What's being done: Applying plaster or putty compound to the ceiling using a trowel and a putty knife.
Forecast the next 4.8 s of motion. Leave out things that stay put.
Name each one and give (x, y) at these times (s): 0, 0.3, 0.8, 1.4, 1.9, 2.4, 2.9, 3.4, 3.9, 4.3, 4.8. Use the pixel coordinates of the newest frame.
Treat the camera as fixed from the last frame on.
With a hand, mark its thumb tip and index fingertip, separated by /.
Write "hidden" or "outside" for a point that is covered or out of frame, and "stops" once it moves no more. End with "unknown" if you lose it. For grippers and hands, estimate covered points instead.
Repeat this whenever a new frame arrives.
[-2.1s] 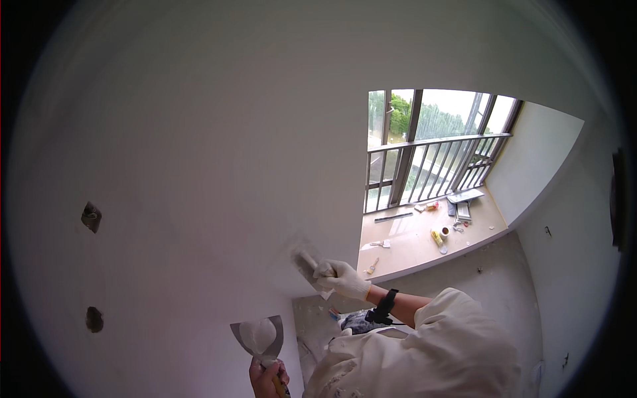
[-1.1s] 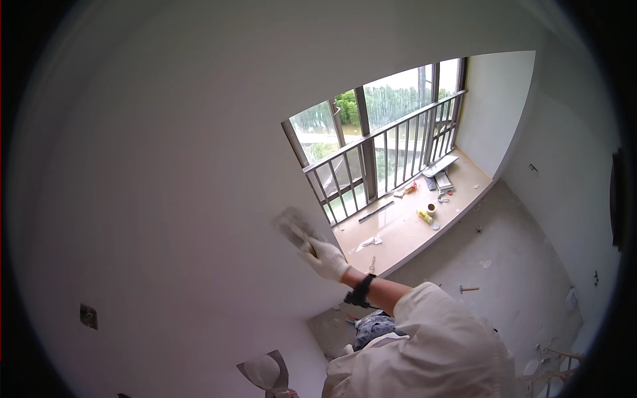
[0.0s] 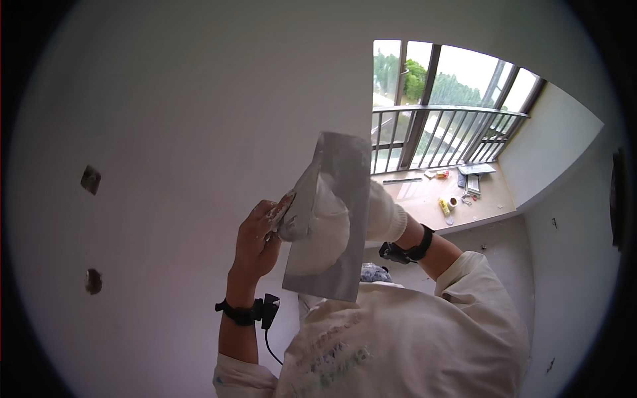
rectangular steel trowel with wooden handle: (328, 216) (312, 104) outside (504, 52) (455, 148) (454, 140) (511, 83) (435, 62) (417, 117) (390, 177) (283, 42)
wide putty knife with yellow handle: (297, 211) (283, 225) (304, 214) (273, 229) (393, 233) (288, 201) (243, 215) (254, 242) (300, 234) (317, 180) (271, 237)
left hand: (277, 230)/(286, 206) (290, 248)/(288, 245) (315, 246)/(312, 240) (284, 259)/(282, 255) (357, 246)/(372, 243) (276, 226)/(296, 224) (242, 240)/(253, 237) (251, 268)/(262, 265) (294, 265)/(301, 250) (310, 218)/(316, 205) (279, 267)/(283, 253)
right hand: (337, 223)/(331, 207) (305, 151)/(306, 129) (349, 27)/(354, 31) (514, 55)/(500, 50) (492, 147)/(475, 152) (452, 166)/(457, 162) (502, 94)/(503, 89) (428, 79)/(431, 73) (416, 154)/(418, 135) (379, 206)/(376, 187) (279, 84)/(284, 77)

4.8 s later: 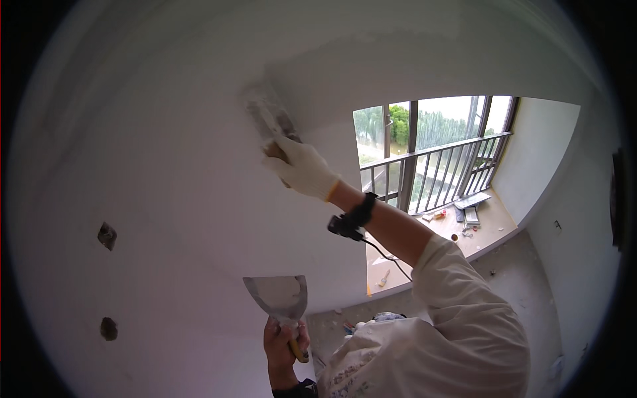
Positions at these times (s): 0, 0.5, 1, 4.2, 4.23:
rectangular steel trowel with wooden handle: (273, 123) (378, 65) (475, 101) (448, 183) (442, 192)
wide putty knife with yellow handle: (279, 299) (284, 290) (295, 283) (371, 319) (375, 320)
left hand: (288, 324)/(291, 313) (288, 316)/(290, 307) (292, 309)/(295, 304) (339, 340)/(352, 331) (343, 342)/(356, 332)
right hand: (273, 164)/(277, 156) (371, 89)/(371, 93) (475, 97)/(467, 98) (495, 163)/(482, 177) (485, 174)/(475, 188)

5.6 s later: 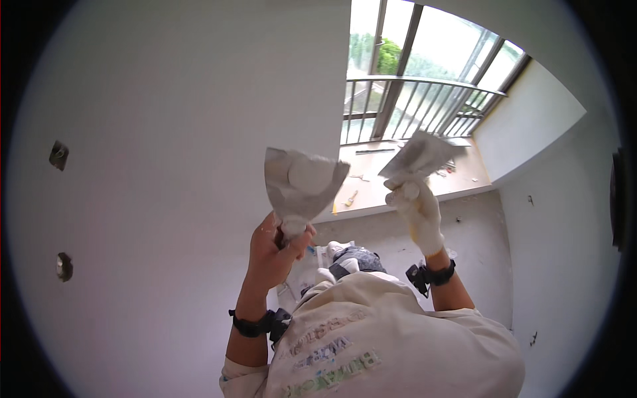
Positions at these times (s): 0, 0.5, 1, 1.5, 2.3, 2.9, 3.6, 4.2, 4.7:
rectangular steel trowel with wooden handle: (421, 159) (340, 219) (326, 36) hidden outside hidden outside hidden outside
wide putty knife with yellow handle: (302, 187) (306, 199) (263, 240) hidden hidden hidden hidden hidden hidden
left hand: (307, 237)/(304, 220) (276, 221)/(290, 199) (269, 262)/(272, 258) (254, 269)/(258, 267) (269, 227)/(275, 226) (270, 215)/(275, 216) (271, 212)/(276, 215) (271, 203)/(275, 207) (265, 204)/(268, 210)
right hand: (400, 196)/(392, 186) (348, 227)/(339, 210) (292, 80)/(286, 52) unknown

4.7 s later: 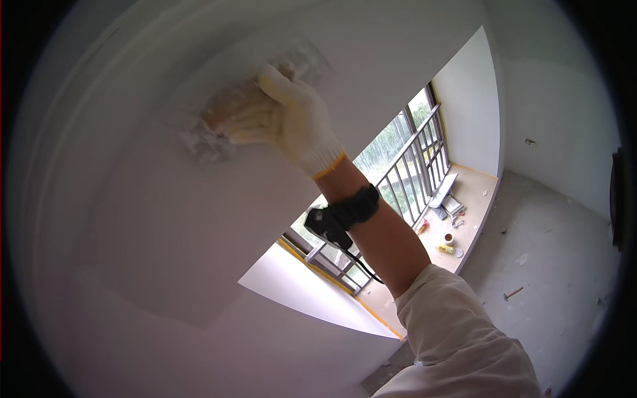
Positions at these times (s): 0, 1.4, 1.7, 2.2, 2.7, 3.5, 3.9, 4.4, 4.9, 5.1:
rectangular steel trowel with wooden handle: (254, 101) (111, 342) (88, 301) (205, 107) (422, 36) (282, 364) (109, 325) (245, 155) (393, 130) (406, 228)
right hand: (273, 70)/(250, 87) (137, 353)/(123, 336) (100, 307)/(85, 285) (249, 95)/(230, 75) (432, 35)/(428, 34) (304, 385)/(301, 379) (125, 362)/(136, 351) (232, 161)/(236, 159) (400, 107)/(388, 118) (440, 197)/(420, 222)

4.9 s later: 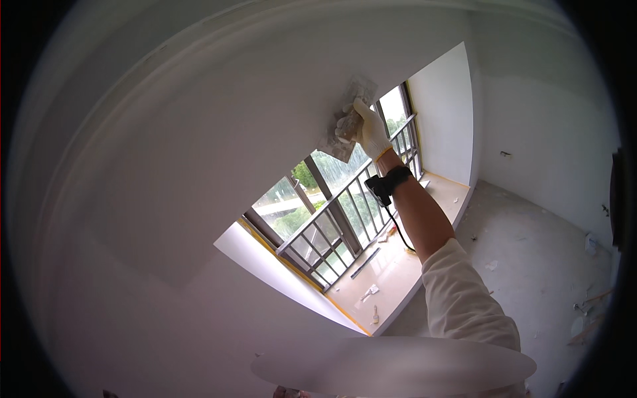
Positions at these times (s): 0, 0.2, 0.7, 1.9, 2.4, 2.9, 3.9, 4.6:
rectangular steel trowel with wooden handle: (348, 121) (350, 190) (357, 336) (214, 211) (220, 325) (319, 355) (251, 256) (343, 186)
wide putty knife with yellow handle: (308, 375) (315, 364) (309, 368) outside outside (286, 393) outside outside
left hand: (288, 393)/(291, 394) (309, 389)/(315, 378) (310, 396)/(321, 375) outside outside outside/(296, 397) outside outside
right hand: (355, 102)/(346, 111) (378, 167)/(360, 185) (388, 324)/(373, 323) (232, 208)/(229, 194) (230, 314)/(232, 312) (327, 338)/(317, 337) (264, 252)/(259, 248) (355, 185)/(350, 183)

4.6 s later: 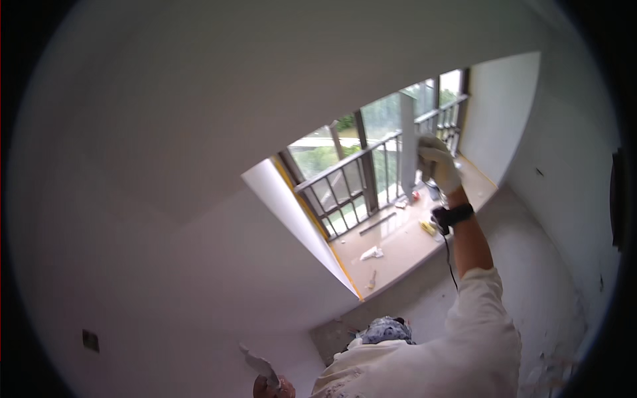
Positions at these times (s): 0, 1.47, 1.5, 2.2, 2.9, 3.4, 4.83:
rectangular steel trowel with wooden handle: (410, 147) (316, 384) (312, 381) outside outside outside outside
wide putty knife with yellow handle: (261, 365) outside outside outside outside outside outside
left hand: (273, 384)/(273, 376) outside outside outside outside outside outside
right hand: (424, 150)/(418, 146) (310, 378)/(307, 379) (312, 373)/(310, 373) outside outside outside outside

